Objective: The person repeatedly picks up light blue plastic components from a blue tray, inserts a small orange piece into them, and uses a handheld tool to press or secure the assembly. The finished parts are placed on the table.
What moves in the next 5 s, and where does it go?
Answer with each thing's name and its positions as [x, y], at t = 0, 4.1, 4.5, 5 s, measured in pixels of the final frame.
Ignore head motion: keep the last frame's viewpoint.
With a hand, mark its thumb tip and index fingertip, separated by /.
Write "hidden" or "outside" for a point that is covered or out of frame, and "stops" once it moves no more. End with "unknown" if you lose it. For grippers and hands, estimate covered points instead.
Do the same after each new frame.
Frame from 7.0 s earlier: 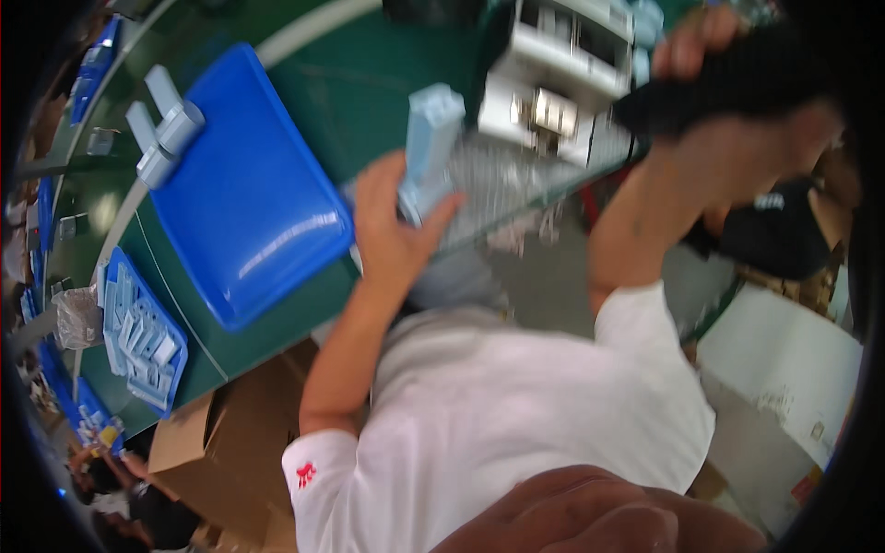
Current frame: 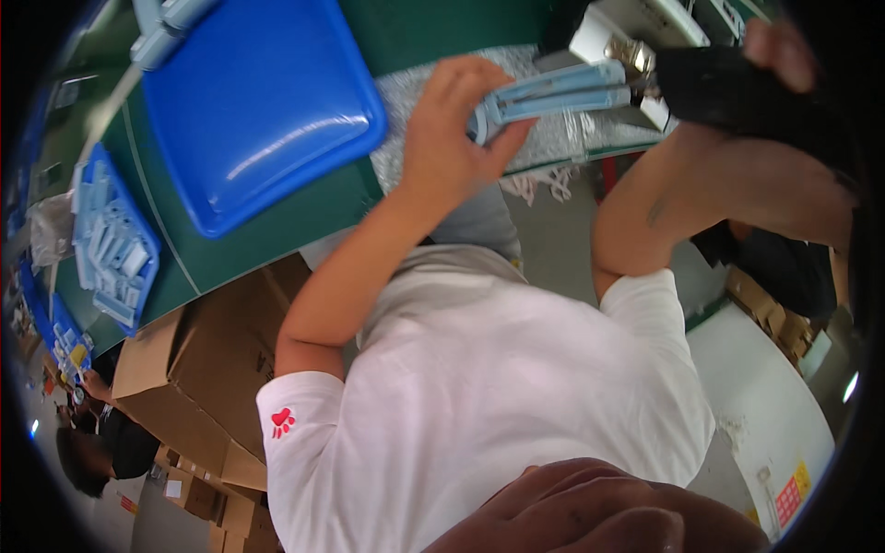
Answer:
light blue plastic fan body: [184, 10] [529, 88] [520, 84] [525, 92]
left hand: [528, 118]/[507, 86] [517, 110]/[493, 75] [509, 109]/[484, 78] [516, 111]/[493, 78]

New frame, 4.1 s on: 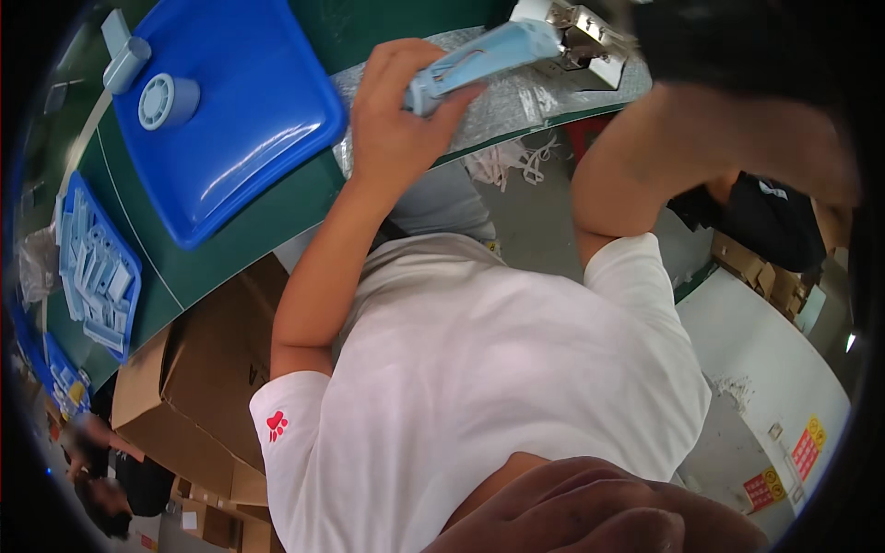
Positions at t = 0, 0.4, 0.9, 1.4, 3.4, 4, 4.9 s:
black electric screwdriver: hidden hidden hidden hidden hidden [726, 36] [685, 45]
light blue plastic fan body: [477, 65] [463, 62] [474, 69] [477, 65] [475, 67] [484, 68] [491, 81]

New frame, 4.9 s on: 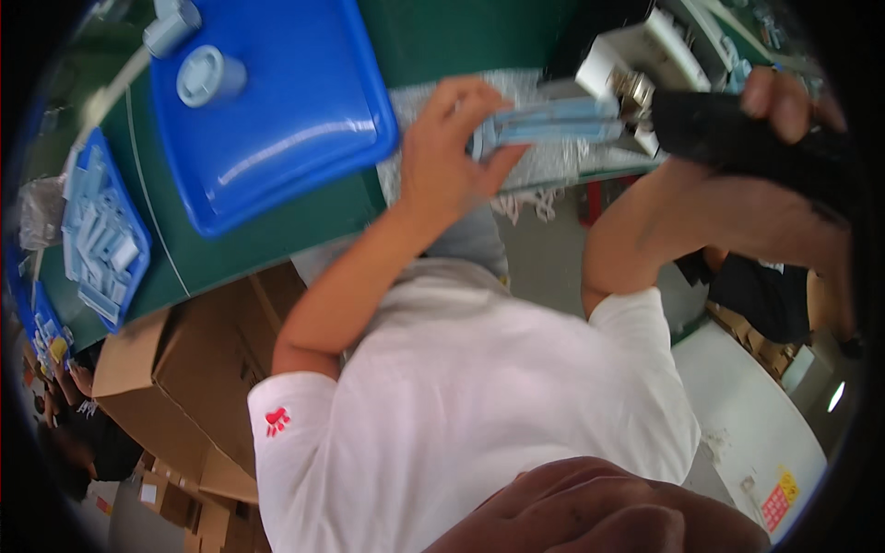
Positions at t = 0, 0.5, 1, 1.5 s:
black electric screwdriver: [733, 135] [849, 240] [822, 212] [795, 179]
light blue plastic fan body: [542, 126] outside outside outside
left hand: [522, 137]/[504, 107] outside unknown

